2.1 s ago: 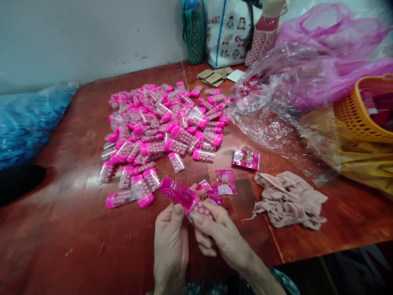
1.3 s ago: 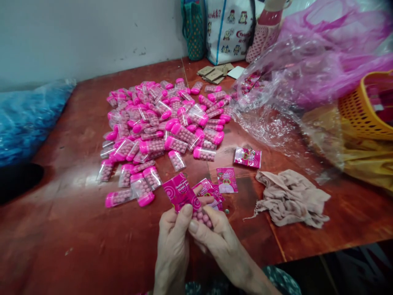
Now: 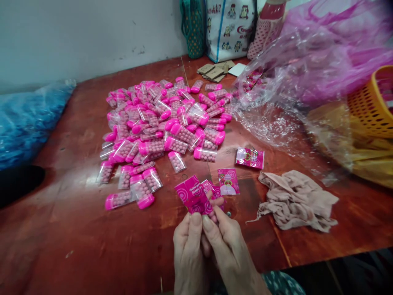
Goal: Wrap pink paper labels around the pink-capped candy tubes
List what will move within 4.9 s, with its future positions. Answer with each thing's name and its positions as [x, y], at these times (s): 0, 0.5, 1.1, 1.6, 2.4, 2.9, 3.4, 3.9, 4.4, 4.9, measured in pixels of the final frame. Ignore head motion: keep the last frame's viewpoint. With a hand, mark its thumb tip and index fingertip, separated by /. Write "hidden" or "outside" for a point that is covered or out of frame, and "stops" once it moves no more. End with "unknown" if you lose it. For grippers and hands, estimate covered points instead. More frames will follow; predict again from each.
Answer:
pink printed label sleeve: [193, 197] [193, 200] [192, 206] hidden hidden hidden hidden hidden hidden hidden
pink printed label sleeve: hidden hidden hidden hidden [209, 196] [209, 196] [210, 196] [201, 190] [202, 197] [190, 191]
right hand: [203, 220]/[201, 217] [194, 229]/[204, 267] [199, 224]/[204, 260] [205, 242]/[206, 242] [291, 215]/[285, 210] [285, 206]/[281, 207] [284, 207]/[280, 207] [296, 212]/[284, 201] [219, 202]/[215, 207] [229, 193]/[220, 195]

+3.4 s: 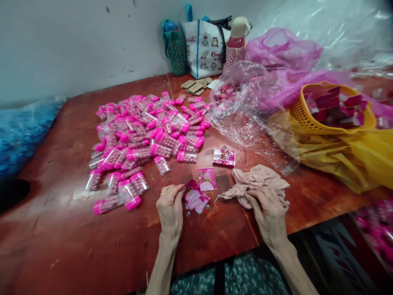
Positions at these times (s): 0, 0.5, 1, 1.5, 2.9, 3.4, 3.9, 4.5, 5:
pink-capped candy tube: [129, 193] [129, 193] [129, 193] [129, 193] [129, 193] [132, 200] [153, 197] [148, 208] [149, 218]
pink printed label sleeve: [192, 193] [183, 189] [183, 194] [171, 189] [163, 212] [86, 240] [103, 233] [111, 226] [111, 222]
left hand: [183, 189]/[186, 187] [174, 190]/[176, 187] [175, 190]/[176, 190] [168, 190]/[164, 190] [159, 209]/[157, 206] [76, 234]/[70, 242] [85, 229]/[90, 232] [92, 224]/[99, 225] [93, 225]/[105, 218]
right hand: [249, 196]/[247, 196] [252, 196]/[246, 189] [196, 195]/[193, 200] [205, 188]/[199, 191] [174, 202]/[171, 213] [135, 214]/[124, 209] [144, 220]/[134, 216] [145, 219]/[145, 209] [135, 232]/[145, 221]

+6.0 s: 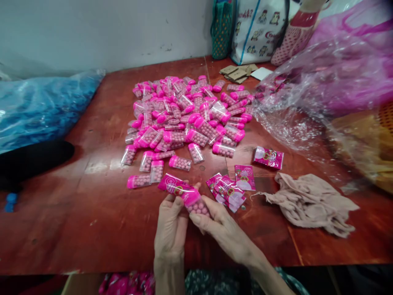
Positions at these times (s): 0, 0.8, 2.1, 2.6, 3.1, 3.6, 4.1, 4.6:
pink-capped candy tube: [196, 204] [200, 203] [197, 203] [131, 238] hidden hidden hidden hidden
pink printed label sleeve: [176, 188] [188, 183] [192, 198] [126, 238] hidden hidden hidden hidden
pink printed label sleeve: hidden hidden hidden hidden [227, 192] [227, 192] [228, 191] [222, 186]
left hand: [183, 194]/[185, 188] [201, 198]/[200, 188] [199, 209]/[211, 206] [146, 243]/[153, 235] unknown
right hand: [193, 215]/[189, 216] [196, 215]/[191, 210] [194, 217]/[203, 254] [204, 224]/[203, 235] [306, 200]/[303, 200] [313, 198]/[305, 196] [289, 197]/[295, 186] [237, 196]/[235, 187]

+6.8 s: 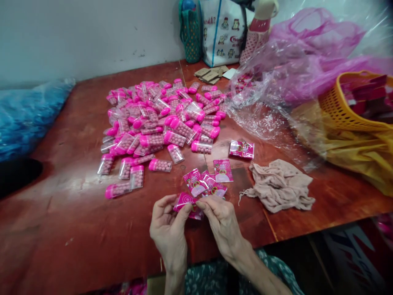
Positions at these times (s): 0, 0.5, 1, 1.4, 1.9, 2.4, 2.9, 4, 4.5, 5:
pink-capped candy tube: [160, 166] [160, 166] [164, 172] [175, 204] [179, 212] [182, 206] [182, 203] [180, 202] [182, 201] [183, 201]
pink printed label sleeve: [188, 206] [166, 219] [146, 211] [151, 207] [160, 208] [161, 197] [160, 195] [166, 188] stops
left hand: [188, 203]/[175, 197] [155, 210]/[155, 213] [126, 208]/[128, 210] [136, 203]/[137, 205] [150, 199]/[152, 200] [158, 199]/[162, 196] [163, 195]/[169, 190] [163, 194]/[176, 194] [170, 195]/[179, 192] [171, 195]/[178, 192]
right hand: [200, 201]/[195, 213] [176, 202]/[171, 206] [162, 173]/[166, 175] [173, 203]/[181, 206] [173, 218]/[171, 205] [175, 213]/[171, 197] [175, 206]/[175, 210] stops

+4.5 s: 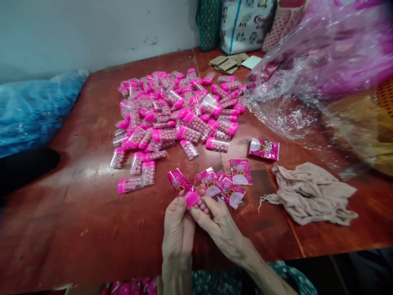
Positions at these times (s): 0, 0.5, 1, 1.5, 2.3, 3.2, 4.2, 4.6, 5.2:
pink-capped candy tube: [197, 203] [199, 203] [198, 204] [205, 217] [221, 232] [225, 231] hidden hidden hidden
pink printed label sleeve: [181, 184] [179, 185] [186, 180] [205, 183] [227, 191] [232, 200] [207, 211] [189, 214] [188, 226]
left hand: [185, 197]/[194, 193] [187, 197]/[193, 193] [188, 201]/[199, 191] [200, 205]/[193, 197] [216, 224]/[204, 208] [222, 224]/[213, 205] [205, 207]/[201, 213] [192, 210]/[189, 217] [186, 239]/[182, 236]
right hand: [192, 210]/[192, 215] [193, 211]/[192, 213] [194, 210]/[194, 214] [209, 198]/[205, 200] [223, 203]/[219, 218] [244, 186]/[237, 192] [230, 202]/[222, 212] [202, 224]/[204, 225] [198, 254]/[203, 226]

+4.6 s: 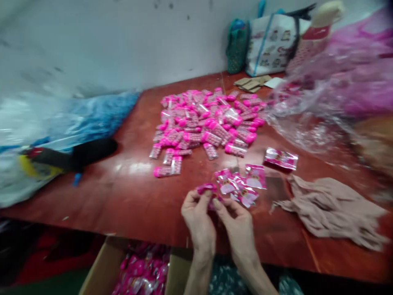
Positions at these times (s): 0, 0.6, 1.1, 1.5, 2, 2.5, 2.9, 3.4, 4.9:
pink printed label sleeve: [208, 194] [206, 204] [203, 219] [203, 220] [203, 220] [207, 214] [204, 215] [202, 219] [197, 217]
left hand: [210, 191]/[207, 197] [203, 210]/[200, 209] [200, 222]/[197, 214] [195, 220]/[192, 215] [195, 216]/[193, 218] [195, 214]/[193, 214] [199, 214]/[198, 211] [198, 217]/[198, 213] [194, 214]/[193, 214]
right hand: [217, 202]/[218, 208] [211, 224]/[217, 212] [216, 227]/[216, 222] [215, 224]/[212, 225] [216, 219]/[211, 221] [220, 215]/[215, 220] [219, 214]/[212, 215] [218, 219]/[214, 209] [212, 217]/[207, 213]

